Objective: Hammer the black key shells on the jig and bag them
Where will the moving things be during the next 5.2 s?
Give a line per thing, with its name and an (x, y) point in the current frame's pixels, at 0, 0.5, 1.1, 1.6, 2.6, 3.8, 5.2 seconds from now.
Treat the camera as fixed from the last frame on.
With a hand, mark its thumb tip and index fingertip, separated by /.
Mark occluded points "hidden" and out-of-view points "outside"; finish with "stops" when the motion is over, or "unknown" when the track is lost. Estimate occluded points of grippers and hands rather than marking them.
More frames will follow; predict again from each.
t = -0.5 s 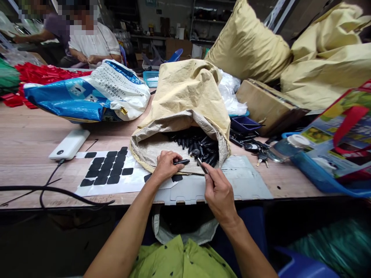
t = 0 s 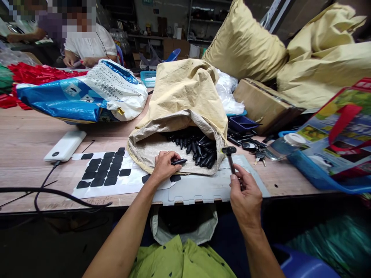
small black-handled hammer: (233, 170) (245, 170) (248, 173) (253, 180) stops
left hand: (179, 165)/(180, 160) (181, 163)/(182, 162) (177, 157)/(178, 168) (177, 159)/(171, 171) (180, 163)/(174, 172) (184, 222)/(179, 224) (183, 187)/(178, 189)
right hand: (232, 175)/(232, 164) (245, 176)/(246, 165) (246, 176)/(248, 166) (181, 167)/(179, 163) (184, 163)/(190, 173) (197, 159)/(187, 172) (210, 158)/(202, 169)

